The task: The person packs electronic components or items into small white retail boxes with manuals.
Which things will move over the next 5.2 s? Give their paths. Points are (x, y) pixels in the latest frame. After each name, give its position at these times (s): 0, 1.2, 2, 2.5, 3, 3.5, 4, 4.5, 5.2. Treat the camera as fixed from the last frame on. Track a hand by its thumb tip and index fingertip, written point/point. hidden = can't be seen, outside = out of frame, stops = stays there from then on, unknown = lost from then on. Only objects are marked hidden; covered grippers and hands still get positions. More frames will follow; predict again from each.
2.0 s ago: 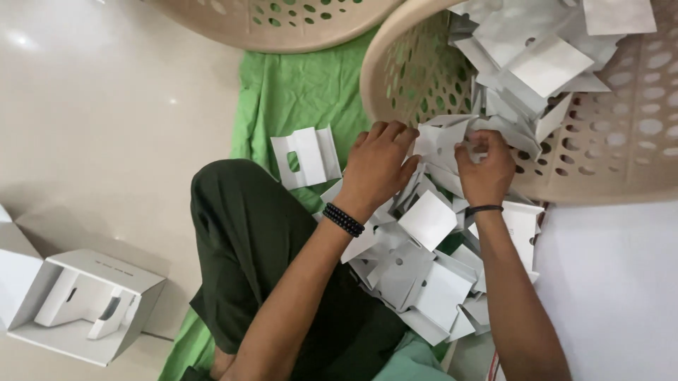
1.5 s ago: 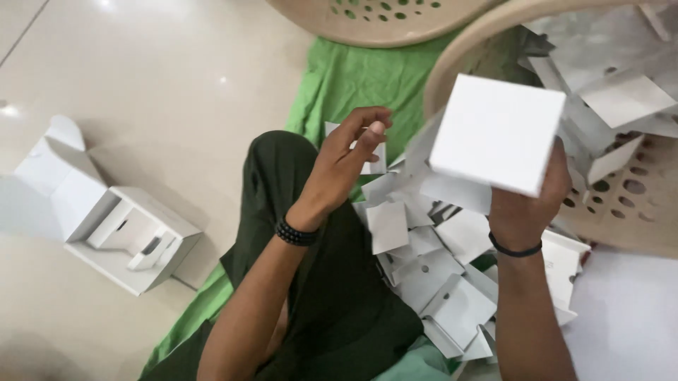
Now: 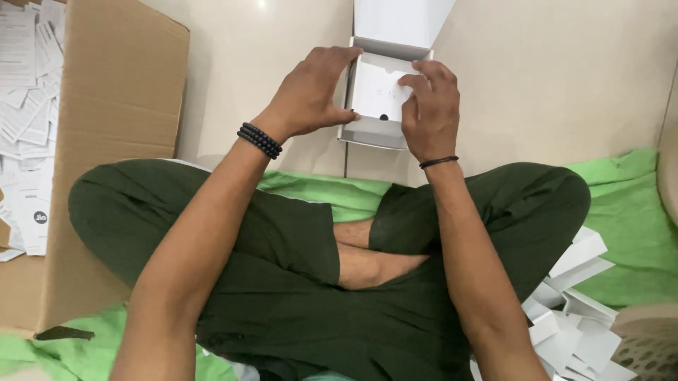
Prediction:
white retail box with hinged lid: (387, 72) (416, 49) (419, 69) (400, 93) (401, 88) hidden hidden hidden hidden
white cardboard cover insert: (381, 91) (412, 60) (412, 60) hidden hidden hidden hidden hidden hidden
left hand: (355, 119)/(357, 49) outside (365, 16)/(383, 14) (386, 96)/(376, 46) (312, 61)/(280, 38) (301, 113)/(266, 59) (297, 96)/(270, 55) (597, 68)/(605, 25) outside
right hand: (419, 98)/(408, 83) outside (543, 36)/(485, 16) (472, 78)/(474, 71) (416, 130)/(441, 110) outside (388, 65)/(387, 43) outside outside

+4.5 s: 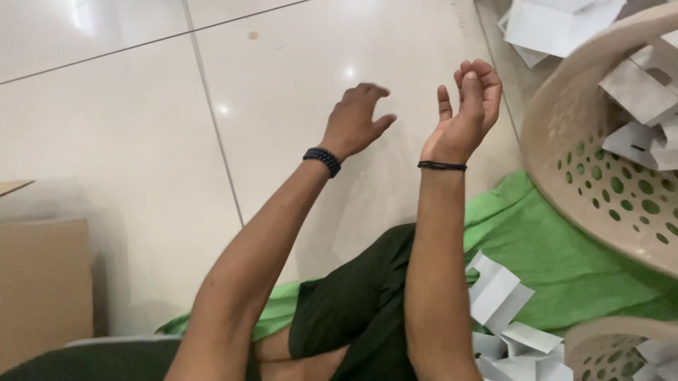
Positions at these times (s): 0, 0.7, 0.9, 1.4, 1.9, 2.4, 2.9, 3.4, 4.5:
white retail box with hinged lid: hidden (452, 51) (393, 93) (285, 152) (265, 163) stops
paper manual with QR code: hidden hidden hidden hidden hidden hidden hidden (42, 325) (40, 248)
left hand: (392, 119)/(385, 93) (386, 64)/(383, 68) (295, 114)/(299, 115) (199, 69)/(191, 49) (155, 157)/(141, 138) outside (58, 357)/(3, 346) outside outside
right hand: (473, 75)/(475, 66) (499, 104)/(503, 95) (479, 82)/(478, 79) (341, 151)/(337, 124) (308, 204)/(319, 174) (41, 334)/outside outside outside outside

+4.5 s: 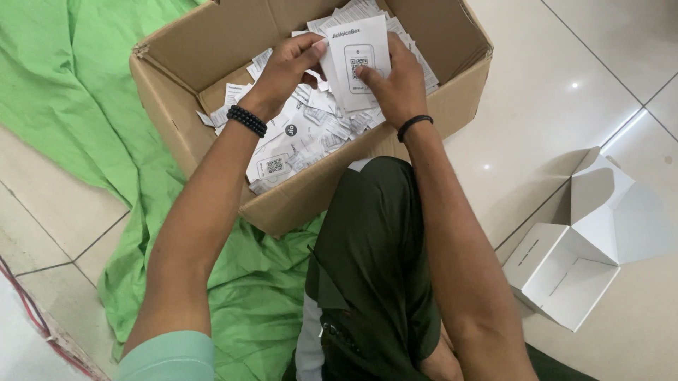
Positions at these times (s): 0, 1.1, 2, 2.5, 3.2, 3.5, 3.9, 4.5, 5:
paper manual with QR code: (358, 66) (517, 138) (482, 221) stops
folded white cardboard insert with slot: hidden hidden hidden hidden outside outside (592, 260) (569, 257) (557, 275)
left hand: (324, 47)/(331, 52) (519, 137)/(508, 134) (664, 286)/(657, 275) outside outside (581, 304)/(574, 290) (593, 225)/(594, 208) (552, 223)/(542, 180) (563, 251)/(560, 228)
right hand: (359, 68)/(372, 48) (537, 148)/(546, 134) (630, 313)/(665, 303) outside outside outside (551, 313)/(570, 296) (479, 263)/(502, 239) (484, 261)/(491, 249)

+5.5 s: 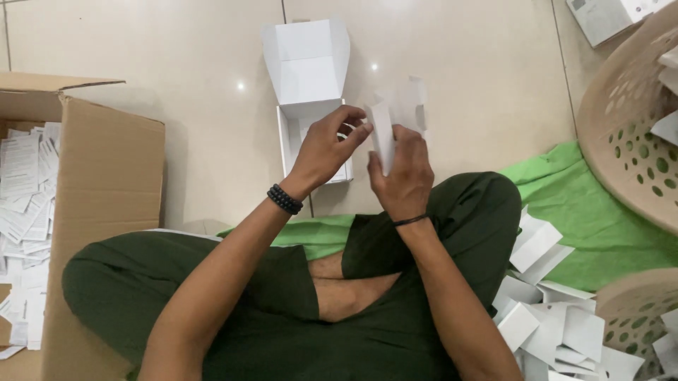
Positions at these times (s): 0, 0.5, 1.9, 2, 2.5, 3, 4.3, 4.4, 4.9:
folded white cardboard insert with slot: (396, 125) (313, 120) (322, 138) (327, 140) (328, 139) (310, 126) stops
white cardboard cover insert: hidden hidden hidden hidden hidden hidden outside outside (422, 118)
left hand: (369, 128)/(364, 118) (294, 120)/(283, 86) (304, 125)/(318, 110) (311, 122)/(326, 109) (309, 117)/(319, 112) (406, 133)/(399, 115) (664, 336)/outside outside (386, 135)/(383, 107)
right hand: (374, 153)/(396, 125) (315, 204)/(304, 175) (334, 196)/(319, 189) (334, 198)/(319, 190) (333, 196)/(324, 189) (405, 185)/(407, 172) outside outside (384, 163)/(395, 144)

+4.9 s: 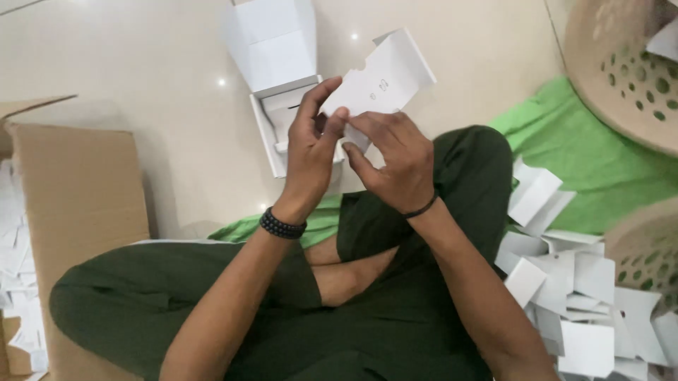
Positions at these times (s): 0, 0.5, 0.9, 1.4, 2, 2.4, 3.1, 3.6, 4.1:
white cardboard cover insert: (379, 85) (284, 146) (296, 116) (299, 103) (299, 109) (298, 110) (292, 102) (293, 87) (288, 103)
left hand: (345, 111)/(339, 81) (250, 140)/(262, 124) (290, 150)/(253, 86) (290, 140)/(260, 74) (290, 143)/(264, 91) (290, 141)/(267, 95) (321, 123)/(305, 84) (290, 114)/(284, 71) (205, 70)/(209, 60)
right hand: (349, 141)/(354, 119) (301, 100)/(292, 90) (321, 84)/(320, 74) (319, 79)/(322, 67) (318, 94)/(319, 74) (307, 102)/(304, 63) (331, 130)/(324, 89) (335, 130)/(327, 92) (316, 37)/(313, 28)

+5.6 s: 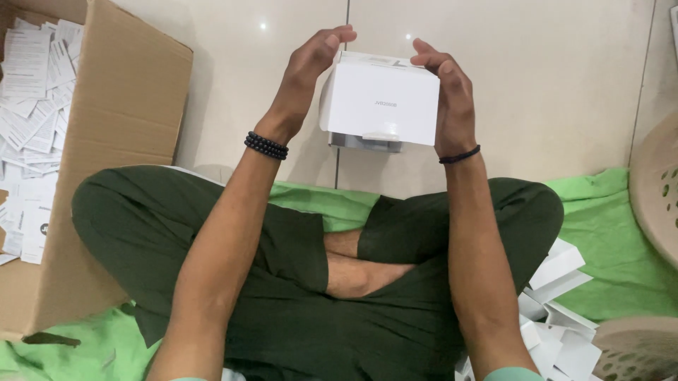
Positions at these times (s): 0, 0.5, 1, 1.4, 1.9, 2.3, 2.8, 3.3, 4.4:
white retail box with hinged lid: (378, 103) (379, 90) (370, 87) (350, 96) (384, 71) (368, 43) hidden hidden hidden
left hand: (332, 47)/(353, 36) (352, 102)/(349, 37) (332, 89)/(333, 69) (277, 37)/(286, 21) (312, 84)/(299, 51) (314, 131)/(297, 74) (317, 140)/(301, 82) (326, 126)/(322, 95) unknown
right hand: (446, 71)/(414, 62) (474, 56)/(432, 53) (463, 63)/(428, 60) (368, 115)/(377, 70) (417, 113)/(435, 83) (365, 84)/(395, 72) (265, 19)/outside (398, 67)/(398, 45) (375, 44)/(384, 25)

